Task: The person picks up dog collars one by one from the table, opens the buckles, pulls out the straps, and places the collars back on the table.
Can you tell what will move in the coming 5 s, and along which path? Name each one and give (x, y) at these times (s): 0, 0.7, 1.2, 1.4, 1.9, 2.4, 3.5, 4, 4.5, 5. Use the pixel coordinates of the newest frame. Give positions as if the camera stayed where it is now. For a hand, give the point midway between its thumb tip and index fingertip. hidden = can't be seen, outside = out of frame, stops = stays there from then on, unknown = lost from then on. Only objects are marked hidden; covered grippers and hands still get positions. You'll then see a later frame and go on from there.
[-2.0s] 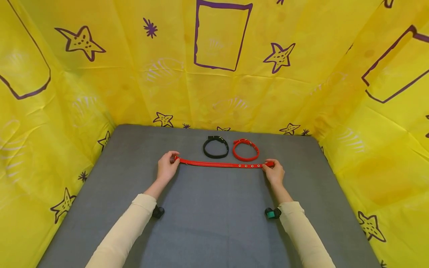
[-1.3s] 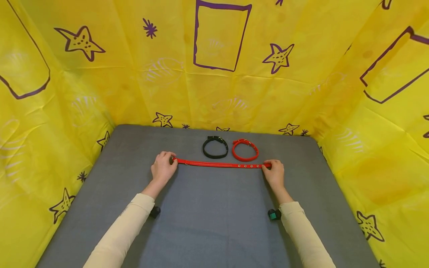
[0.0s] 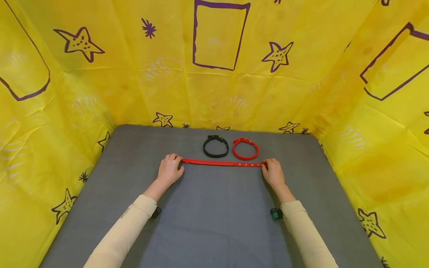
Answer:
black dog collar: (216, 147) (216, 147) (216, 147) (216, 147) (216, 147) (216, 146) (214, 149) (215, 150) (216, 152) (216, 158)
left hand: (179, 164) (189, 160) (196, 153) (198, 150) (201, 147) (203, 147) (202, 148) (202, 152) (202, 157) (202, 166)
right hand: (262, 165) (248, 161) (234, 156) (229, 155) (224, 152) (224, 152) (223, 153) (224, 154) (225, 160) (224, 168)

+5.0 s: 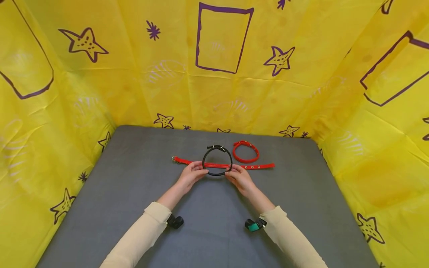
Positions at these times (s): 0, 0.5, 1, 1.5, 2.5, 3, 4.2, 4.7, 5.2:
black dog collar: (217, 160) (217, 164) (217, 168) (216, 170) (216, 175) (216, 176) (216, 179) stops
left hand: (203, 168) (203, 171) (201, 175) stops
right hand: (225, 170) (224, 177) (223, 180) (225, 179) (227, 181) (227, 177) stops

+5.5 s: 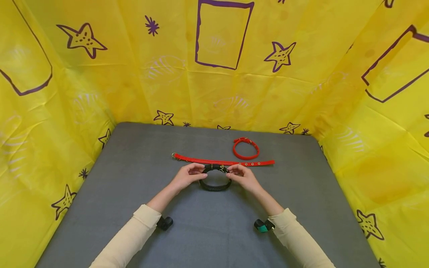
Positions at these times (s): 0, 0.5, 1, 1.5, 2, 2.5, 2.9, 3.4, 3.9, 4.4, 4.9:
left hand: (203, 173) (204, 173) (204, 175) (207, 174) (209, 176) (211, 179) stops
right hand: (225, 174) (223, 172) (220, 172) (220, 173) (217, 174) stops

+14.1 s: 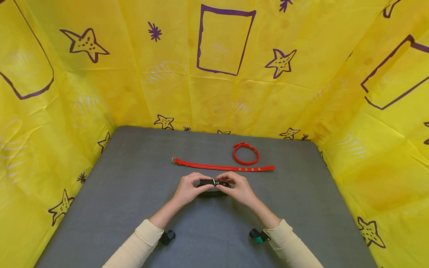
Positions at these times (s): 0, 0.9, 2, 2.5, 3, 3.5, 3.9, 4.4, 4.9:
black dog collar: (214, 188) (213, 187) (214, 189) (214, 189) (214, 191) (214, 193) (215, 193) (220, 187) (223, 180)
left hand: (210, 185) (208, 185) (209, 186) (208, 186) (201, 182) (190, 179) (185, 178) (178, 171) (179, 169)
right hand: (214, 185) (215, 185) (213, 186) (216, 185) (223, 184) (237, 181) (244, 179) (258, 176) (262, 176)

